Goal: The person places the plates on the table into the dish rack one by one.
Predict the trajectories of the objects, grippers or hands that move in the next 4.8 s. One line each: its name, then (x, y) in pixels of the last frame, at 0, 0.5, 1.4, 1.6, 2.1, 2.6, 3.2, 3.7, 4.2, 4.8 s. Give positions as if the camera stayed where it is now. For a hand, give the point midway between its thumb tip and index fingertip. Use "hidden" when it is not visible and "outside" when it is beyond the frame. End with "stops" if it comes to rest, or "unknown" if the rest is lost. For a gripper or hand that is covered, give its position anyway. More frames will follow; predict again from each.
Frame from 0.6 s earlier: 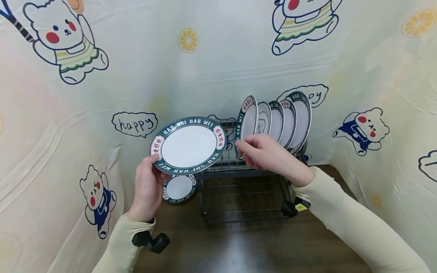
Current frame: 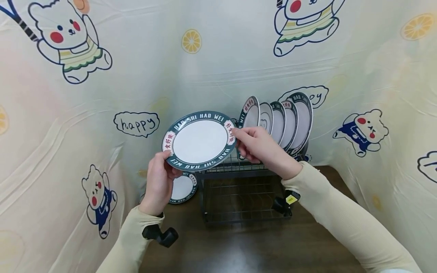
white plate with green lettered rim: (199, 141) (207, 139) (240, 109) (240, 110) (240, 113) (238, 121) (237, 131) stops
left hand: (166, 150) (175, 146) (185, 148) stops
right hand: (229, 140) (234, 141) (256, 100) (254, 97) (250, 96) (240, 100) (232, 108) (231, 110) (229, 107) (228, 107)

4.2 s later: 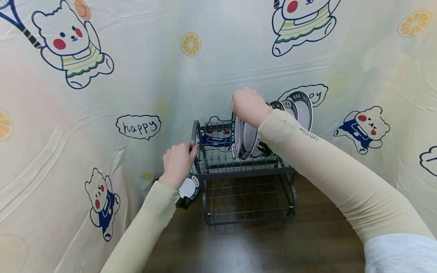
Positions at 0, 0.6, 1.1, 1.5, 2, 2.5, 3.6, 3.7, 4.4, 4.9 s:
right hand: (229, 108) (228, 108) (232, 105) (239, 103) (257, 113) (281, 122) (313, 153) (311, 155) (305, 158) (302, 161)

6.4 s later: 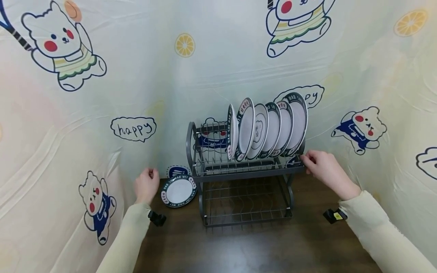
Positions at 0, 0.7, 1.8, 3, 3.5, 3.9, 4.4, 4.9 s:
left hand: (148, 172) (149, 186) (152, 203) (159, 207) (161, 207) (162, 207) (161, 204) (161, 201)

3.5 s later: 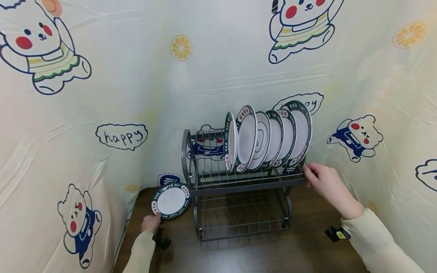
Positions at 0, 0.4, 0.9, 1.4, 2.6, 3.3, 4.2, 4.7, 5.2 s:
white plate with green lettered rim: (171, 201) (171, 201) (170, 200) (170, 199) (165, 196) (160, 195) (152, 187) (146, 183) (137, 175)
left hand: (152, 219) (153, 219) (152, 216) (151, 212) (141, 209) (133, 209) (120, 202) (112, 198) (102, 194)

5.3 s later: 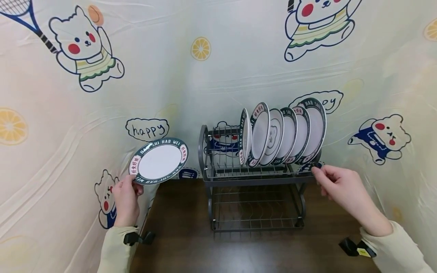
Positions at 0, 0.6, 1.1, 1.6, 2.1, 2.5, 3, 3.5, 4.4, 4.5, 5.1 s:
white plate with green lettered rim: (159, 162) (165, 151) (179, 148) (191, 145) (198, 142) (206, 137) (226, 119) (236, 114) (238, 125) (238, 125) (237, 132)
left hand: (130, 177) (132, 165) (142, 159) (153, 156) (162, 154) (168, 150) (190, 154) (197, 159) stops
right hand: (311, 178) (274, 177) (245, 163) (224, 147) (223, 140) (230, 132) (244, 106) (251, 98) (239, 102) (239, 101) (233, 105)

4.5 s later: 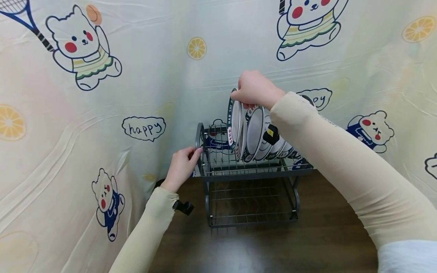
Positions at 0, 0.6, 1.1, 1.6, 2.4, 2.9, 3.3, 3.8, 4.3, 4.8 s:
white plate with green lettered rim: (234, 121) (233, 128) (231, 134) (232, 135) (233, 134) stops
right hand: (234, 98) (228, 103) (223, 110) (224, 109) (224, 103) (228, 106) (239, 103) (260, 111) (282, 134) (308, 167)

